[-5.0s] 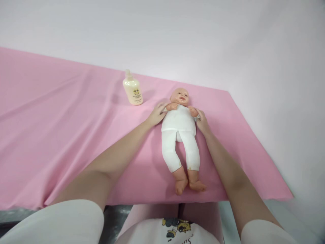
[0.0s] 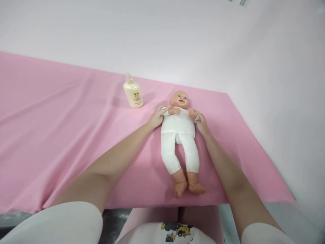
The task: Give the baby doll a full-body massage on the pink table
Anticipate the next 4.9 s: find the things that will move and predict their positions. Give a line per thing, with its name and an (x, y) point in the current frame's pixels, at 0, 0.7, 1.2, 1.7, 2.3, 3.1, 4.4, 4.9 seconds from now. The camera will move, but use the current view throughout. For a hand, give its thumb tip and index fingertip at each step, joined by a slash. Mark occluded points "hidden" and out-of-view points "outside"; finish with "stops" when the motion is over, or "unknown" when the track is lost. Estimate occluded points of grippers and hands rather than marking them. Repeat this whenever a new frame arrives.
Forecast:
left hand: (164, 115)/(170, 106) (165, 113)/(159, 102) unknown

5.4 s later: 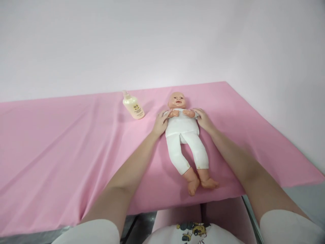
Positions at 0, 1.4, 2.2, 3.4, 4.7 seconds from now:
left hand: (167, 119)/(172, 111) (159, 113)/(156, 107) (168, 118)/(166, 109) (167, 119)/(171, 111) (148, 109)/(141, 104)
right hand: (197, 117)/(190, 111) (199, 110)/(204, 98) (197, 114)/(194, 105) (196, 116)/(189, 109) (205, 107)/(216, 97)

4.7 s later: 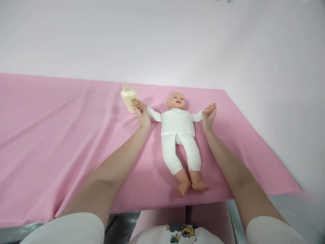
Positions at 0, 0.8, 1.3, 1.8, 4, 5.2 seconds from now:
left hand: (146, 105)/(140, 99) (164, 114)/(168, 107) (145, 107)/(142, 102) (146, 107)/(147, 101) (150, 106)/(142, 100) (148, 108)/(143, 105)
right hand: (203, 111)/(214, 104) (191, 118)/(188, 108) (202, 112)/(214, 107) (200, 113)/(211, 105) unknown

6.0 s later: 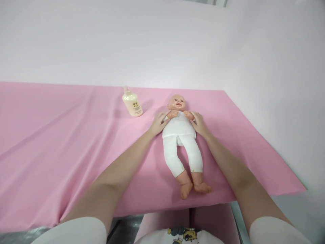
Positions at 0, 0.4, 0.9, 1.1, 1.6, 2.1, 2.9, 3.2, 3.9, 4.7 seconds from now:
left hand: (170, 119)/(170, 111) (167, 116)/(158, 105) (166, 118)/(162, 111) (166, 117)/(160, 108) (170, 121)/(158, 103) (165, 116)/(158, 104) (166, 116)/(157, 104) (168, 121)/(164, 107) (167, 116)/(162, 105) (165, 117)/(159, 107)
right hand: (190, 120)/(188, 112) (191, 117)/(199, 105) (193, 117)/(193, 112) (193, 117)/(196, 108) (193, 117)/(203, 105) (194, 117)/(192, 107) (199, 113)/(207, 107) (203, 113)/(209, 105) (193, 116)/(194, 106) (193, 117)/(196, 108)

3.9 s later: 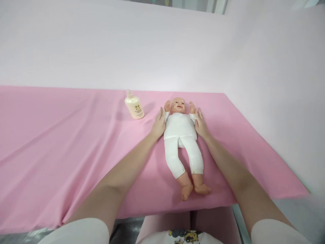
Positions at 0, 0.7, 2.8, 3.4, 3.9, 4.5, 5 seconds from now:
left hand: (168, 118)/(163, 107) (167, 119)/(160, 109) (166, 118)/(157, 106) (168, 120)/(165, 110) (165, 120)/(163, 112) (170, 121)/(158, 106) (172, 125)/(171, 119)
right hand: (193, 118)/(195, 109) (194, 119)/(197, 111) (194, 118)/(206, 106) (192, 120)/(194, 109) (194, 121)/(190, 117) (193, 120)/(200, 109) (191, 121)/(195, 110)

